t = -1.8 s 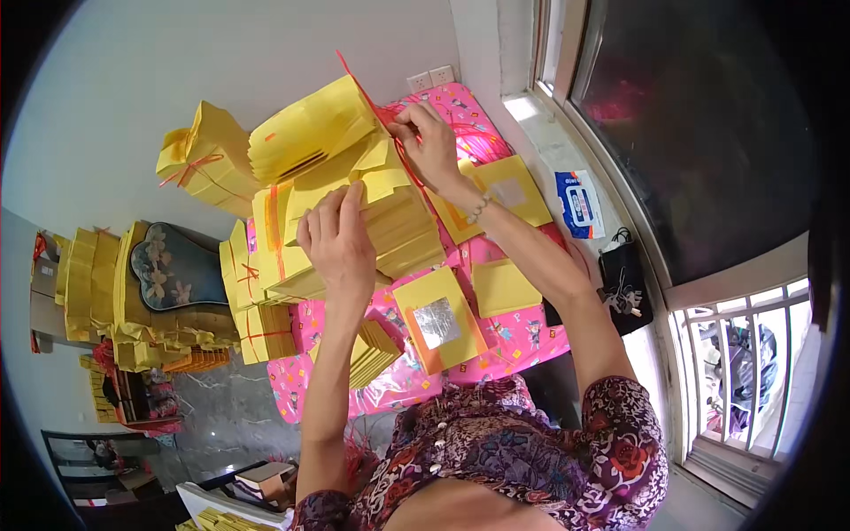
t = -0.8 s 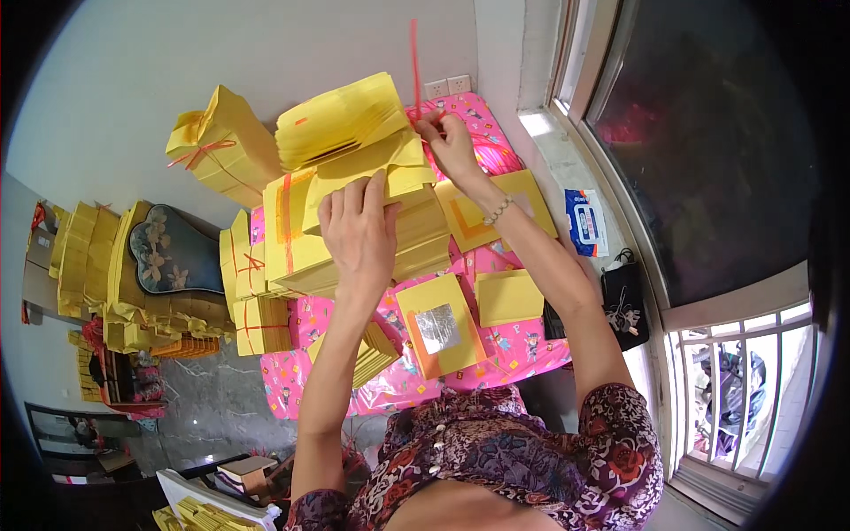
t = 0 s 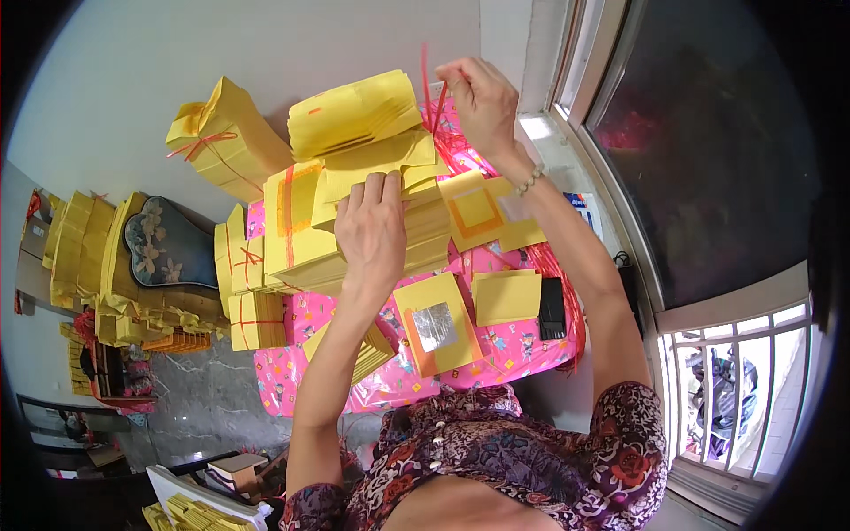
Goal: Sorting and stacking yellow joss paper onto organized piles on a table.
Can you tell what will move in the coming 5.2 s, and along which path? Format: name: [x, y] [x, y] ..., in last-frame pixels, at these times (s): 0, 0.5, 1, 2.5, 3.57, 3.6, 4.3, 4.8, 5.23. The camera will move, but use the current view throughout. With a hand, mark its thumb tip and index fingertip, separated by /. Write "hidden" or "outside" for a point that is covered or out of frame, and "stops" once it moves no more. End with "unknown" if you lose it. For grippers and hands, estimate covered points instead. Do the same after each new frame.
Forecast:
red plastic binding string: [440, 104] [457, 32] [467, 80] [540, 240] [439, 299] [438, 304] [492, 353] [435, 353] [372, 386]
left hand: [402, 203]/[394, 178] [403, 200]/[396, 176] [402, 196]/[396, 173] [402, 187]/[396, 153] [412, 323]/[430, 341] [403, 326]/[424, 344] [465, 331]/[472, 336] [388, 331]/[406, 345] [400, 392]/[444, 400]
right hand: [453, 67]/[453, 74] [467, 25]/[443, 38] [464, 80]/[463, 91] [573, 215]/[565, 226] [442, 323]/[440, 325] [438, 333]/[437, 335] [491, 356]/[500, 365] [441, 356]/[443, 364] [350, 354]/[365, 363]

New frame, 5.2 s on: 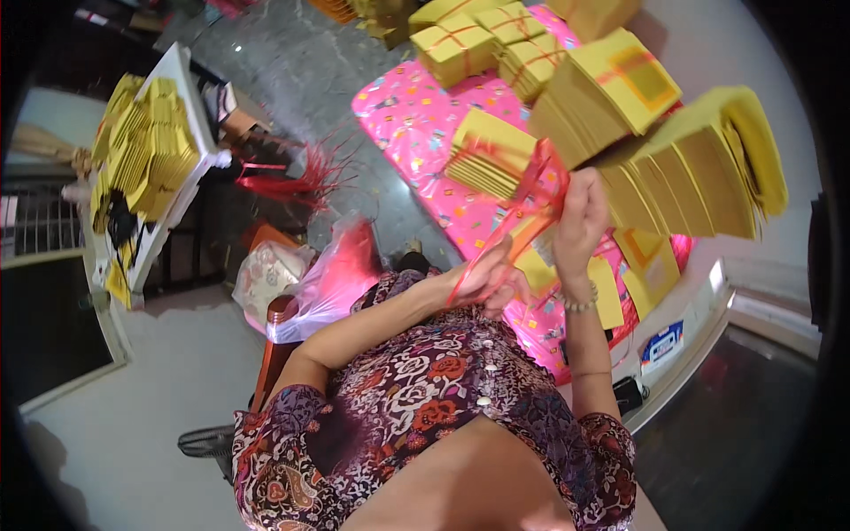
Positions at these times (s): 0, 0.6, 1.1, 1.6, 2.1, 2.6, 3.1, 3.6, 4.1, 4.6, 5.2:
red plastic binding string: [521, 212] [370, 211] hidden hidden hidden hidden hidden hidden hidden hidden hidden
thick sheaf of yellow joss paper: [737, 159] [737, 159] [737, 159] [737, 159] [737, 159] [737, 159] [737, 159] [737, 159] [769, 171] [762, 162] [770, 164]
left hand: [511, 243]/[524, 294] [363, 200]/[368, 202] [327, 272]/[329, 282] [352, 308]/[356, 299] [352, 293]/[358, 286] [364, 268]/[369, 257] [331, 289]/[329, 280] [568, 158]/[567, 140] [708, 161]/[704, 114] [702, 161]/[700, 111] [711, 151]/[700, 109]
right hand: [573, 182]/[560, 199] [360, 237]/[356, 225] [424, 229]/[419, 218] [453, 245]/[452, 233] [496, 256]/[496, 242] [550, 268]/[549, 258] [606, 249]/[605, 240] [735, 254]/[744, 250] [743, 225]/[786, 230] [738, 217]/[777, 206] [741, 211]/[783, 193]

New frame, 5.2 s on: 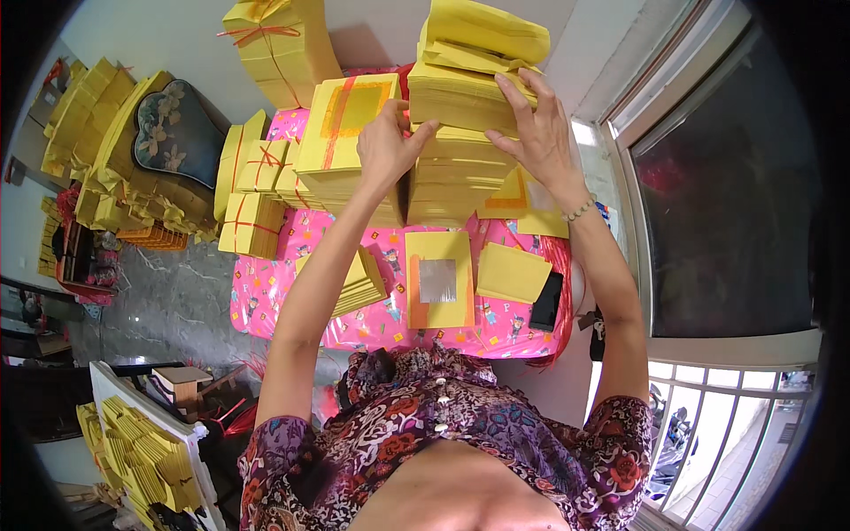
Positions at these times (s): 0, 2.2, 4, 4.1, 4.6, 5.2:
thick sheaf of yellow joss paper: [478, 66] [370, 178] [443, 286] [443, 286] [441, 285] [437, 289]
left hand: [435, 126]/[402, 108] [201, 207]/[246, 169] [406, 311]/[410, 289] [405, 305]/[410, 286] [400, 304]/[405, 295] [397, 314]/[388, 296]
right hand: [498, 130]/[500, 79] [512, 108]/[456, 102] [476, 288]/[467, 278] [472, 285]/[462, 278] [474, 289]/[472, 274] [464, 313]/[472, 287]

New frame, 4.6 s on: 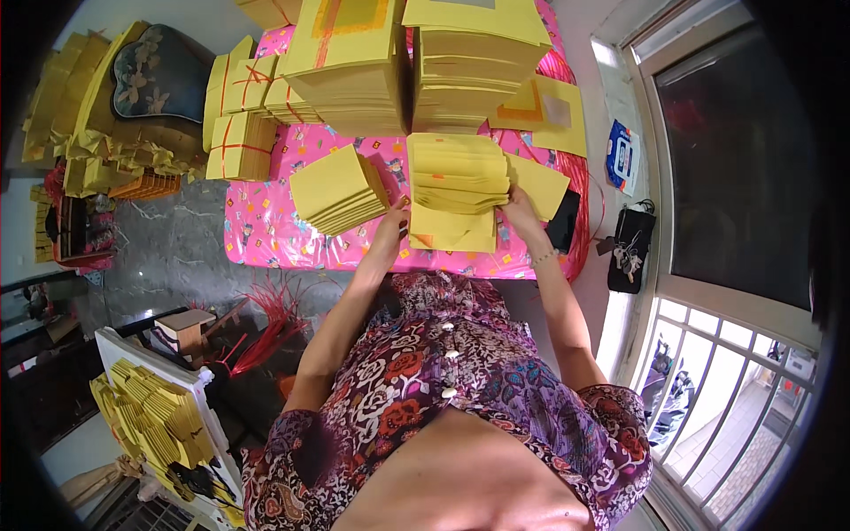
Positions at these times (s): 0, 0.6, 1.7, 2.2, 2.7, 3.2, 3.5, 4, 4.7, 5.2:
left hand: [412, 213]/[417, 203] [410, 221]/[400, 201] [449, 229]/[462, 192] [453, 237]/[471, 186] unknown
right hand: [492, 198]/[489, 182] [485, 221]/[495, 190] [473, 196]/[485, 167] [476, 194]/[497, 186] [485, 239]/[492, 214] [476, 251]/[478, 244] [475, 235]/[478, 235] [474, 224]/[477, 231] [474, 222]/[478, 227] [495, 192]/[495, 177]

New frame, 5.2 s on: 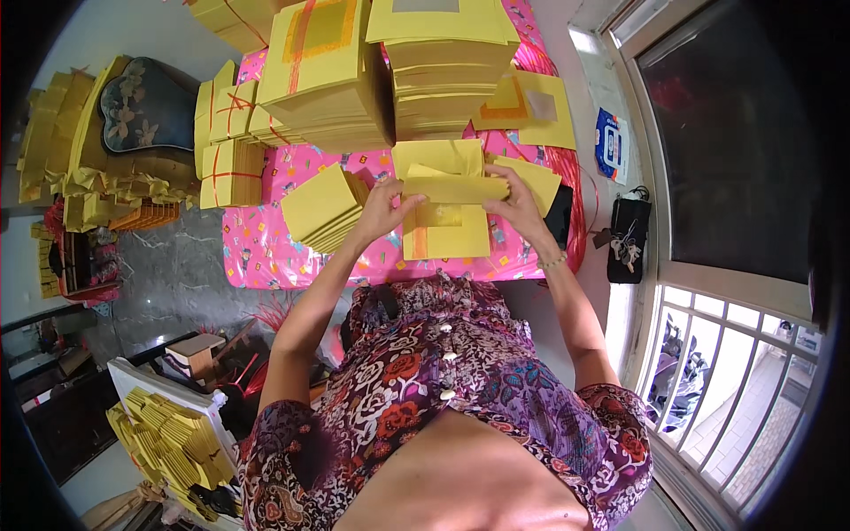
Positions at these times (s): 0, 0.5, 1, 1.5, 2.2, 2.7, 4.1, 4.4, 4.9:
thin bunch of silver-foil joss paper sheets: [452, 187] [441, 152] [445, 166] [442, 191] [431, 206] [433, 204] [431, 222] [420, 220] [426, 211]
left hand: [420, 201]/[419, 192] [423, 176]/[423, 167] [439, 204]/[434, 188] [424, 231]/[430, 197] [416, 209]/[412, 196] [434, 225]/[428, 212] [420, 208]/[417, 198] [410, 209]/[407, 201] [408, 222]/[408, 212]
right hand: [483, 193]/[482, 179] [472, 176]/[479, 163] [454, 177]/[453, 165] [438, 220]/[447, 181] [465, 223]/[474, 173] [452, 211]/[457, 196] [448, 193]/[454, 188] [466, 208]/[465, 201] [458, 212]/[462, 194]

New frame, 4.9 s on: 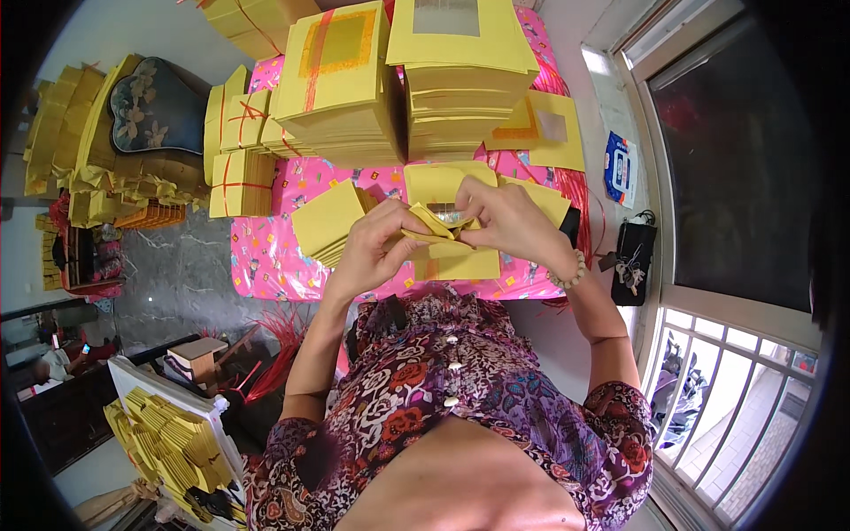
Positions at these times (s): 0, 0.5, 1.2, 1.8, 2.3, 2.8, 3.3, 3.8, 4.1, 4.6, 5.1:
thin bunch of silver-foil joss paper sheets: [436, 230] [433, 240] [441, 226] [441, 232] [442, 228] [441, 228] [442, 232] [439, 247] [437, 252] stops
left hand: [418, 240]/[418, 230] [426, 233]/[422, 226] [425, 211]/[421, 196] [422, 200]/[419, 198] [442, 213]/[430, 212] [443, 212]/[425, 214] [445, 213]/[423, 213] [426, 204]/[427, 211] [432, 219]/[428, 226] stops
right hand: [467, 231]/[470, 214] [471, 238]/[466, 233] [446, 227]/[453, 193] [454, 221]/[461, 181] [451, 212]/[454, 198] [454, 211]/[450, 196] [450, 205]/[452, 196] [455, 217]/[455, 210] [455, 226]/[455, 221] [456, 222]/[460, 213] [454, 221]/[454, 213]

